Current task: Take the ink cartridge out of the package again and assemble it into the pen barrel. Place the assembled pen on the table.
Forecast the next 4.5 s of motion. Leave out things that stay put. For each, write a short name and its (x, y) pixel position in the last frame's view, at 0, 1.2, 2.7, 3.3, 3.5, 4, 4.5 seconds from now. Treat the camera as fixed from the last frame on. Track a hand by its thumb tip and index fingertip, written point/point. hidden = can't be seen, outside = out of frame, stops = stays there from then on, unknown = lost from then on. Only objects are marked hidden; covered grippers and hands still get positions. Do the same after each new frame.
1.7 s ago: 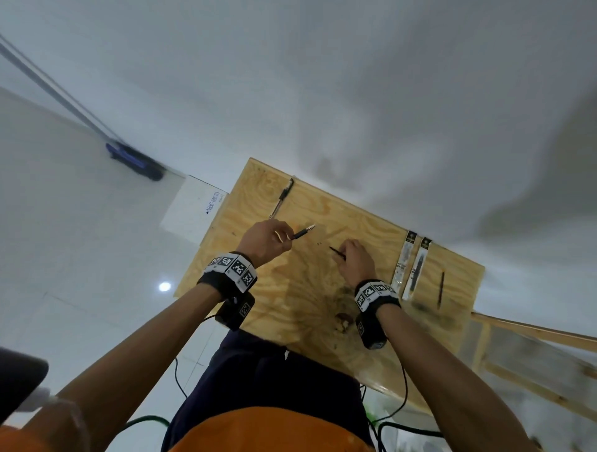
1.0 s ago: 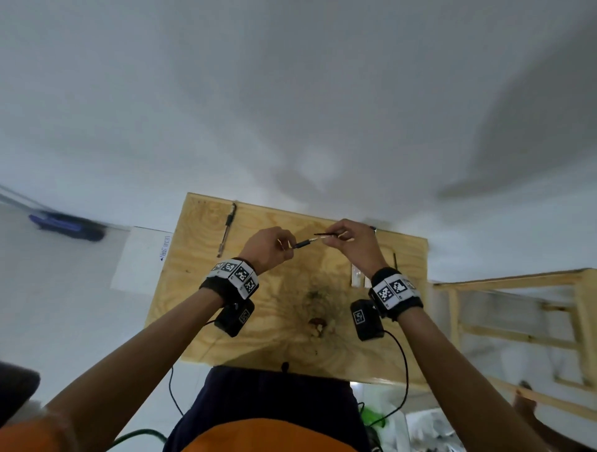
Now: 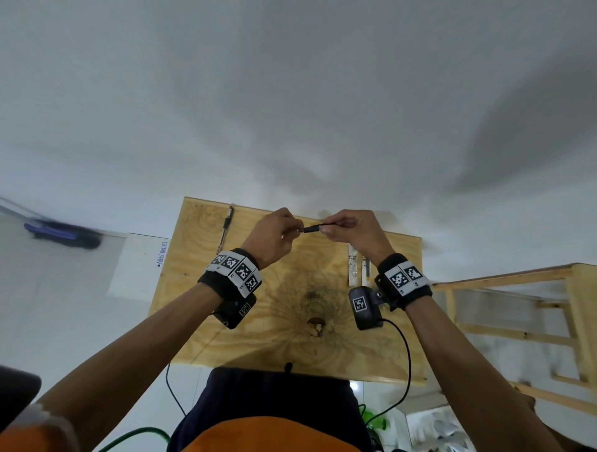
clear pen with black grip: (304, 230) (248, 226) stops
pen cap with black clip: (326, 225) (251, 213) stops
clear pen with black grip: (225, 230) (225, 230) (225, 227) (252, 232) (280, 243) (301, 249) (299, 247)
pen cap with black clip: (230, 212) (230, 212) (231, 210) (261, 216) (297, 231) (319, 244) (318, 246)
left hand: (295, 232)/(302, 231) (248, 233)/(246, 234) (228, 230)/(218, 227) (250, 237)/(246, 238) (278, 247)/(273, 243) (307, 251)/(303, 254) (308, 248)/(305, 249)
right hand: (322, 231)/(324, 225) (324, 272)/(309, 242) (322, 272)/(309, 242) (302, 248)/(309, 236) (305, 229)/(306, 231) (322, 241)/(320, 238) (322, 242)/(322, 242)

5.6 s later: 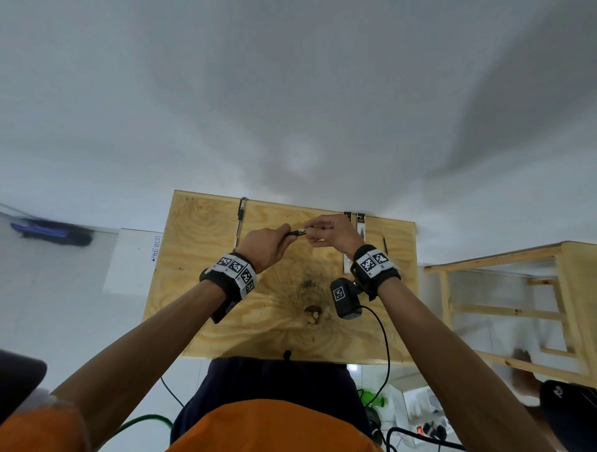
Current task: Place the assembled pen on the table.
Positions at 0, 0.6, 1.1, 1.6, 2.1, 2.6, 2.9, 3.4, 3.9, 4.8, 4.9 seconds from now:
clear pen with black grip: (289, 234) (258, 230) (267, 232) (278, 234) (279, 238) (280, 238) (281, 238) (276, 235) (265, 236) (278, 239) (280, 240)
pen cap with black clip: (307, 231) (311, 255) (313, 262) stops
small silver pen tip cone: hidden (271, 224) (282, 225) (296, 229) (298, 234) (299, 234) (300, 234) (307, 224) hidden hidden hidden
left hand: (293, 235)/(286, 233) (261, 232)/(258, 234) (269, 233)/(267, 234) (282, 233)/(285, 232) (283, 238)/(285, 238) (286, 238)/(288, 238) (285, 238)/(287, 237) (275, 234)/(276, 238) (264, 235)/(265, 240) (278, 238)/(278, 242) (281, 240)/(280, 244)
right hand: (307, 232)/(305, 228) (315, 251)/(313, 251) (313, 251)/(310, 249) (296, 226)/(297, 232) (297, 237)/(296, 233) (299, 237)/(300, 229) (298, 231)/(299, 232) (308, 227)/(307, 223) (308, 246)/(306, 246) (292, 232)/(293, 228) (295, 236)/(296, 235)

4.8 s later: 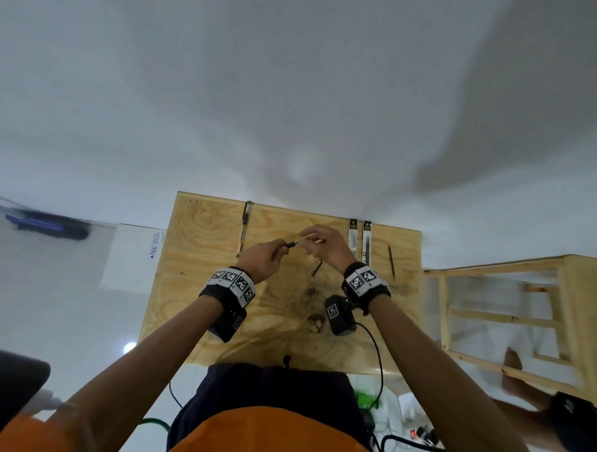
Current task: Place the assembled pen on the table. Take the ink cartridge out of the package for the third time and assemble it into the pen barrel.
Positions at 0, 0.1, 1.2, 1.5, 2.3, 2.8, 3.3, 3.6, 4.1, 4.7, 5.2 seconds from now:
clear pen with black grip: (285, 247) (288, 251) (320, 254) (315, 251) (304, 246) (292, 239) (289, 242) (288, 242) (284, 253) (278, 271) (278, 271)
slim refill package with black top: (367, 245) (367, 245) (367, 245) (367, 245) (367, 245) (368, 249) (365, 248) (363, 248) (364, 241) (351, 241) (353, 245)
left hand: (285, 246)/(284, 250) (287, 249)/(286, 252) (309, 250)/(307, 253) (302, 252)/(301, 257) (294, 249)/(293, 251) (283, 243)/(275, 242) (284, 249)/(274, 246) (283, 249)/(272, 244) (306, 259)/(303, 258) (322, 270)/(323, 272) (325, 270)/(321, 278)
right hand: (300, 241)/(300, 237) (302, 246)/(303, 244) (404, 264)/(398, 262) (400, 271)/(395, 271) (387, 268)/(386, 267) (364, 264)/(367, 249) (362, 263)/(369, 245) (359, 263)/(369, 251) (351, 255)/(354, 253) (333, 253)/(337, 247) (337, 252)/(339, 251)

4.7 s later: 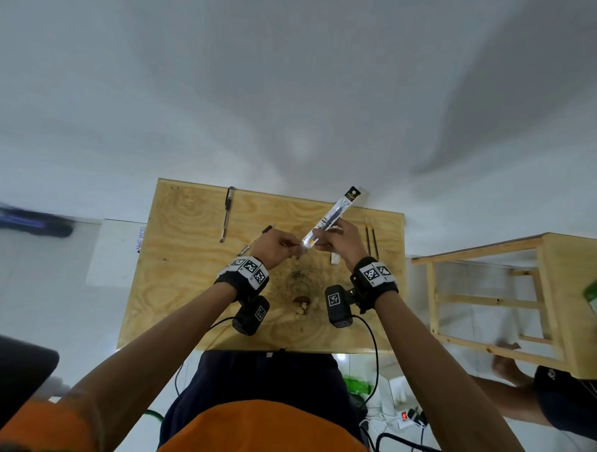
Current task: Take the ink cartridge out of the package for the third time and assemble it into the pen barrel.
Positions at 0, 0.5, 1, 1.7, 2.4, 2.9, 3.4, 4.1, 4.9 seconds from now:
slim refill package with black top: (330, 218) (333, 224) (337, 223) (330, 216) (374, 205) (351, 222) (347, 214) (340, 206) (340, 206)
thin black ink cartridge: hidden hidden hidden (320, 224) (300, 228) (285, 217) (289, 218) (285, 227) (289, 229)
left hand: (304, 251)/(304, 251) (307, 249)/(303, 258) (307, 248)/(303, 252) (299, 240)/(295, 238) (280, 238)/(279, 241) (269, 227)/(268, 230) (272, 230)/(271, 232) (283, 237)/(282, 235) (283, 231)/(285, 241)
right hand: (314, 233)/(319, 227) (319, 231)/(320, 231) (322, 229)/(322, 229) (317, 223)/(317, 224) (359, 216)/(360, 216) (348, 241)/(353, 238) (337, 219)/(341, 220) (303, 218)/(302, 219) (304, 225)/(305, 226)

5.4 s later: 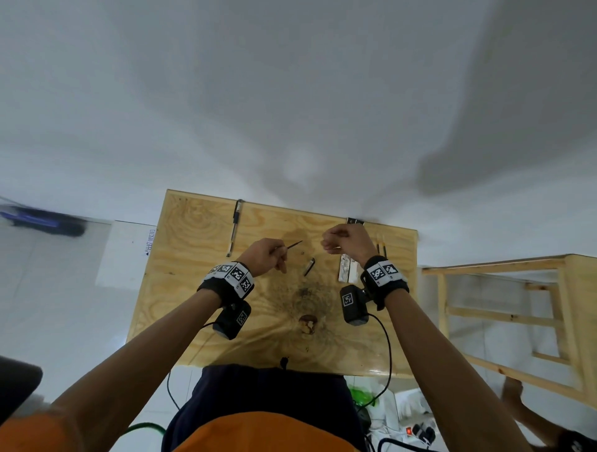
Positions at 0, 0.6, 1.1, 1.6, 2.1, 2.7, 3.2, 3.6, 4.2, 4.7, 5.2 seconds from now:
clear pen with black grip: (263, 254) (263, 254) (266, 252) (268, 250) (271, 248) (284, 254) (291, 258) (288, 254) (249, 259) (241, 264) (265, 256)
thin black ink cartridge: (288, 247) (274, 238) (277, 238) (294, 244) (329, 245) (324, 236) (323, 233) (300, 243) hidden hidden hidden
left hand: (282, 249)/(284, 261) (271, 241)/(273, 251) (275, 242)/(276, 251) (294, 247)/(295, 255) (269, 255)/(263, 243) (280, 256)/(279, 254) (290, 259)/(290, 257) (288, 255)/(288, 251) (249, 262)/(249, 260) (242, 268)/(241, 266) (265, 260)/(267, 257)
right hand: (326, 237)/(325, 238) (331, 244)/(330, 243) (329, 241)/(328, 238) (301, 238)/(296, 234) (345, 233)/(344, 227) (340, 225)/(340, 214) (338, 223)/(339, 212) (303, 247)/(299, 238) (302, 255)/(302, 246) (302, 251)/(302, 251) (298, 236)/(299, 232)

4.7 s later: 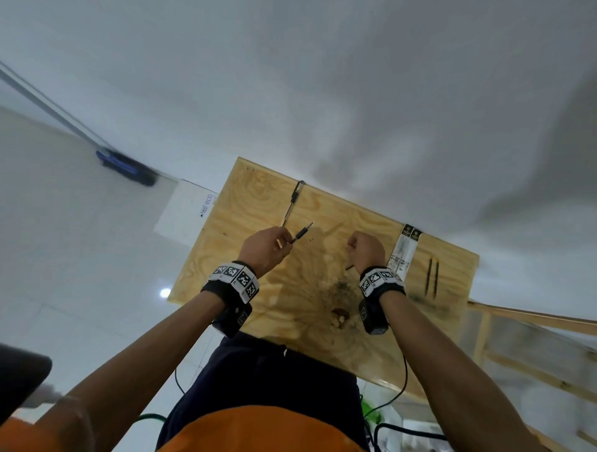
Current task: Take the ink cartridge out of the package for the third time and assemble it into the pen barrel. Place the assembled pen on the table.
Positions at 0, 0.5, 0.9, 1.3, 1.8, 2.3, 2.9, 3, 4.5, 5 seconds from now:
clear pen with black grip: (293, 240) (316, 238) (323, 240) (328, 240) (330, 239) (331, 240) (330, 239) (329, 239) (316, 234) (326, 230)
pen cap with black clip: (350, 267) (350, 267) (350, 267) (350, 267) (350, 267) (350, 267) (350, 267) (350, 267) (358, 256) (365, 223)
small silver pen tip cone: hidden (350, 227) (349, 231) (351, 234) (353, 235) (352, 237) (352, 236) (352, 235) (337, 226) (349, 221)
left hand: (291, 244)/(291, 243) (315, 243)/(317, 240) (320, 244)/(323, 242) (325, 244)/(328, 242) (328, 241)/(330, 239) (328, 242)/(330, 240) (326, 242)/(329, 240) (326, 242)/(329, 239) (314, 238)/(315, 236) (322, 235)/(325, 233)
right hand: (350, 245)/(350, 245) (353, 227)/(355, 224) (350, 234)/(352, 230) (351, 235)/(354, 231) (351, 224)/(352, 240) (350, 229)/(353, 236) (350, 233)/(352, 240) (350, 231)/(353, 239) (356, 256)/(357, 251) (367, 215)/(377, 214)

